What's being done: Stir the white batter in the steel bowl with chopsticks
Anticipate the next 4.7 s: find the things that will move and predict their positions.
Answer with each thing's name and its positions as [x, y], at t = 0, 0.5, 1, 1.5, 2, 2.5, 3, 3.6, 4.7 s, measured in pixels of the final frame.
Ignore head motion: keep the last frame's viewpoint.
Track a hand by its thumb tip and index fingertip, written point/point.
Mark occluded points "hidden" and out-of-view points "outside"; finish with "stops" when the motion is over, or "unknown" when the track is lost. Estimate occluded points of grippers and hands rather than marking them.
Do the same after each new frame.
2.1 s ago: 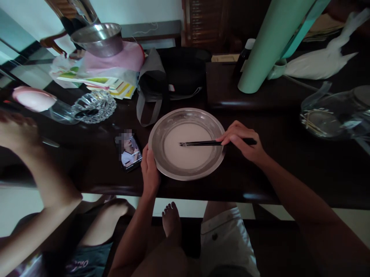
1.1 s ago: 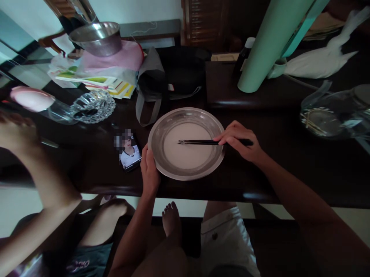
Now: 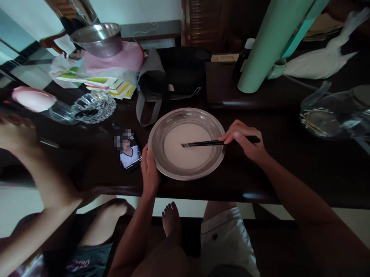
pair of black chopsticks: [221, 142] [216, 148] [218, 142] [218, 148] [215, 143] [224, 145] [215, 145] stops

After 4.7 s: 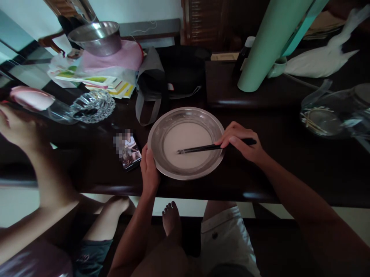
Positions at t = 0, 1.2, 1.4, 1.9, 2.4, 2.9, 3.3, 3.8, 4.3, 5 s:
pair of black chopsticks: [216, 147] [221, 147] [222, 142] [217, 148] [222, 142] [217, 149] [214, 146] [224, 144] [215, 145] [215, 145]

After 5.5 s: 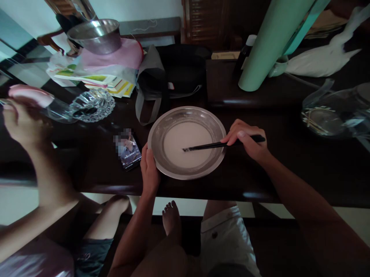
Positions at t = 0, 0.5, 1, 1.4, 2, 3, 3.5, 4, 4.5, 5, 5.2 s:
pair of black chopsticks: [224, 144] [215, 143] [223, 143] [222, 146] [222, 141] [223, 141] [218, 147] [218, 141] [222, 146] [218, 141] [218, 146]
right hand: [235, 132]/[225, 147] [228, 138]/[221, 148] [234, 132]/[224, 146] [234, 134]/[225, 148] [233, 133]/[224, 146] [233, 133]/[225, 146] [230, 137]/[222, 150] stops

